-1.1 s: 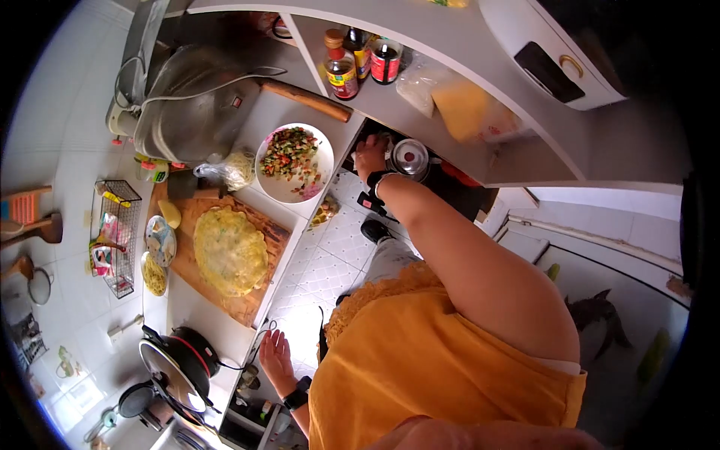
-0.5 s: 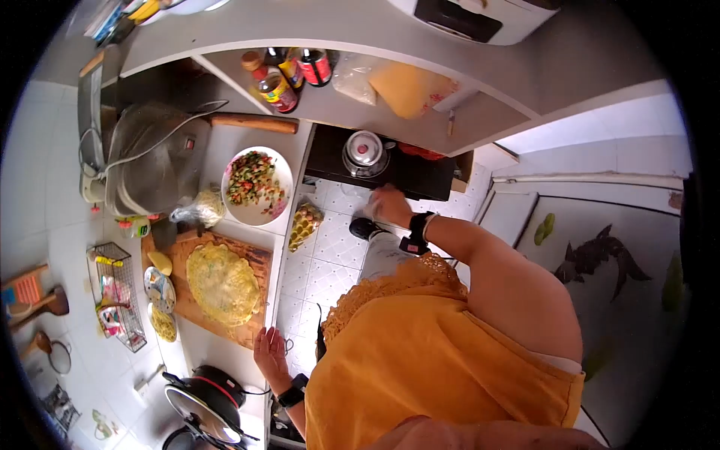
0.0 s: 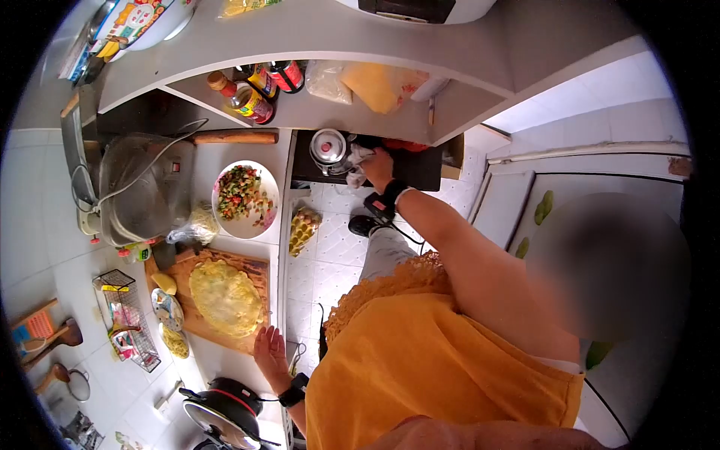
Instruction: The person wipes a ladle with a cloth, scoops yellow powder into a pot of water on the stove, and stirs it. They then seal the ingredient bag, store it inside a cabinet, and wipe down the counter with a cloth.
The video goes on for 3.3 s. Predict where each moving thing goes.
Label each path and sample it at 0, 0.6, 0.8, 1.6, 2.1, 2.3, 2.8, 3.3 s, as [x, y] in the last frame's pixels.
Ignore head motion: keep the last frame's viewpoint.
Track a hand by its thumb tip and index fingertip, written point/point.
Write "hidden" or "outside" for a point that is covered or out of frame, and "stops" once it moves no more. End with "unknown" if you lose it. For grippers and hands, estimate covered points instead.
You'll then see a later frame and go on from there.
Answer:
crumpled white cloth: [358, 164] [405, 114] [385, 150] [382, 194] [305, 392] [317, 415] [332, 448] outside
left hand: [261, 337]/[262, 328] [259, 330]/[260, 322] [259, 329]/[260, 320] [263, 344]/[264, 335] [302, 409]/[300, 396] [321, 423]/[317, 415] outside/[330, 448] outside
right hand: [363, 162]/[370, 154] [405, 132]/[408, 117] [398, 160]/[397, 149] [389, 204]/[386, 202] [300, 390]/[303, 392] [315, 416]/[318, 415] outside/[330, 449] outside

